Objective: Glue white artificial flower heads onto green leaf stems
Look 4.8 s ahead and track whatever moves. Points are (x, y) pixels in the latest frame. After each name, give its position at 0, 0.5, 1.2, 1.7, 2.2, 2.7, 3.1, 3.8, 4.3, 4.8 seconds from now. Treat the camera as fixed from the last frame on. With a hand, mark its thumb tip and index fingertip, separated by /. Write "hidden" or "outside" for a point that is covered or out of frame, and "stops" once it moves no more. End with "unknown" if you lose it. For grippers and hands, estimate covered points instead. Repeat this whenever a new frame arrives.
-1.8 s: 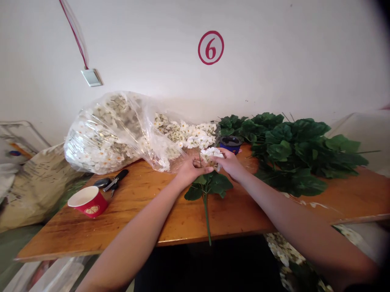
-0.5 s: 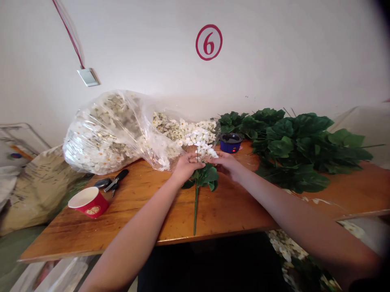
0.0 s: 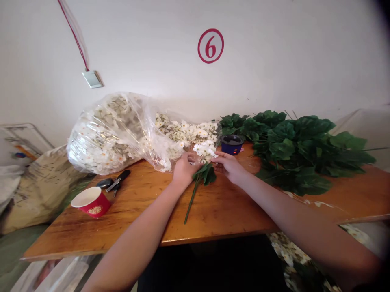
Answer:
left hand: (203, 164)/(194, 156) (200, 161)/(194, 155) (202, 162)/(196, 155) (203, 160)/(200, 154) (204, 161)/(201, 154) (202, 158)/(196, 149) (205, 161)/(200, 152) (206, 167)/(207, 162) stops
right hand: (211, 160)/(214, 153) (208, 164)/(211, 157) (206, 164)/(209, 160) (207, 163)/(210, 157) (210, 162)/(216, 153) (210, 159)/(217, 150) (207, 162)/(211, 153) (216, 151)/(218, 144) (202, 140)/(203, 137) (196, 142)/(196, 139)

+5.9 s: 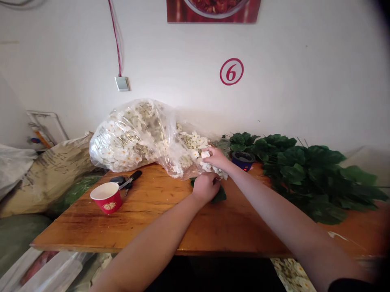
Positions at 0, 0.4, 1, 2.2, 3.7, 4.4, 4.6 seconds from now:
white flower head cluster: (205, 154) (223, 155) hidden (232, 156) (245, 145) (244, 149) (247, 146)
left hand: (217, 181)/(220, 180) (219, 178)/(220, 177) (214, 172)/(218, 166) (215, 179)/(214, 179) (217, 174)/(220, 172) (216, 175)/(216, 174) (215, 175)/(217, 173)
right hand: (203, 161)/(203, 152) (232, 154)/(232, 148) unknown

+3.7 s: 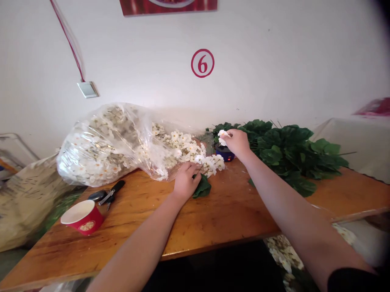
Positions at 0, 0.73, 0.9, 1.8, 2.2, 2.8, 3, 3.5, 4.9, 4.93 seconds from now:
green leaf stem with white flowers: (202, 181) (201, 181) (201, 182) (203, 182) (203, 182) (202, 183) (202, 184) (200, 184) (194, 171) (194, 171)
white flower head cluster: (223, 137) (224, 141) (226, 138) (216, 153) (217, 153) (214, 155) (215, 158) (212, 160) hidden hidden
left hand: (198, 172)/(201, 169) (198, 173)/(199, 171) (197, 173)/(199, 170) (201, 173)/(203, 170) (201, 173)/(202, 172) (202, 173)/(203, 170) (202, 174)/(202, 175) (200, 176)/(200, 178) (193, 161)/(188, 160) (193, 162)/(189, 160)
right hand: (222, 136)/(223, 138) (223, 141)/(225, 141) (225, 137)/(227, 138) (214, 153)/(215, 154) (215, 152)/(216, 155) (213, 156)/(215, 157) (211, 165)/(212, 158) (206, 168)/(208, 160) (204, 161)/(203, 167) (202, 161)/(201, 167)

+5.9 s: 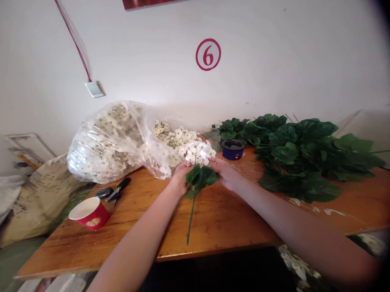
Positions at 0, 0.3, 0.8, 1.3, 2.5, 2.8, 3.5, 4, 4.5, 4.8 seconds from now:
green leaf stem with white flowers: (199, 174) (200, 172) (200, 184) (200, 191) (200, 193) (201, 193) (197, 189) (200, 192) stops
right hand: (206, 167)/(206, 159) (207, 163)/(214, 152) (203, 170)/(205, 168) (213, 182)/(211, 184) (210, 179)/(208, 169) (213, 183)/(210, 181) (213, 188)/(207, 173) (214, 186)/(213, 185) stops

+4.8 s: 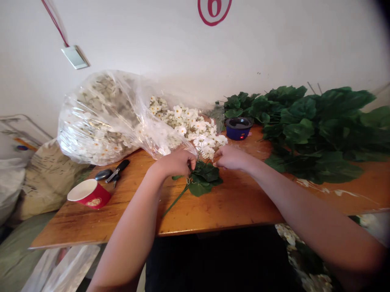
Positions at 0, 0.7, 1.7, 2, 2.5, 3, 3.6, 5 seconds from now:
green leaf stem with white flowers: (202, 174) (200, 168) (199, 158) (198, 162) (199, 162) (200, 163) (201, 163) (202, 154)
left hand: (185, 174)/(193, 173) (190, 165)/(196, 164) (181, 146)/(182, 145) (179, 134)/(179, 136) (193, 139)/(194, 132) (203, 146)/(200, 135) (203, 155)/(205, 150) (207, 148)/(202, 147)
right hand: (215, 167)/(215, 166) (216, 165)/(216, 168) (215, 154)/(212, 146) (212, 158)/(210, 151) (212, 158)/(209, 151) (211, 158)/(209, 151) (211, 157)/(209, 150) (207, 142)/(206, 144)

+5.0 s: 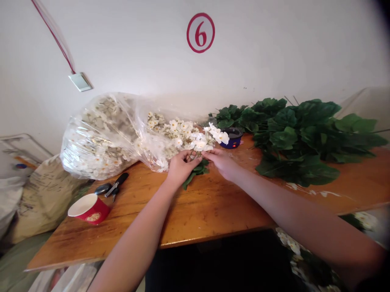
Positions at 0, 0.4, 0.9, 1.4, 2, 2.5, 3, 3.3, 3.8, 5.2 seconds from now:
green leaf stem with white flowers: (197, 164) (193, 161) (190, 159) (189, 159) (185, 157) (181, 156) (181, 156) (180, 156) (180, 156) (182, 153)
left hand: (201, 159)/(197, 157) (193, 152)/(191, 156) (191, 148)/(188, 154) (187, 146)/(184, 153) (179, 144)/(175, 150) (171, 143)/(168, 149) (168, 144)/(167, 150) (166, 143)/(166, 151) (168, 144)/(167, 151) (163, 151)/(166, 155)
right hand: (201, 153)/(200, 154) (200, 156)/(201, 156) (202, 154)/(202, 149) (201, 154)/(201, 147) (203, 150)/(202, 142) (203, 151)/(202, 145) (204, 152)/(205, 148) (204, 152)/(205, 150) (202, 155)/(200, 149) (209, 157)/(208, 157)

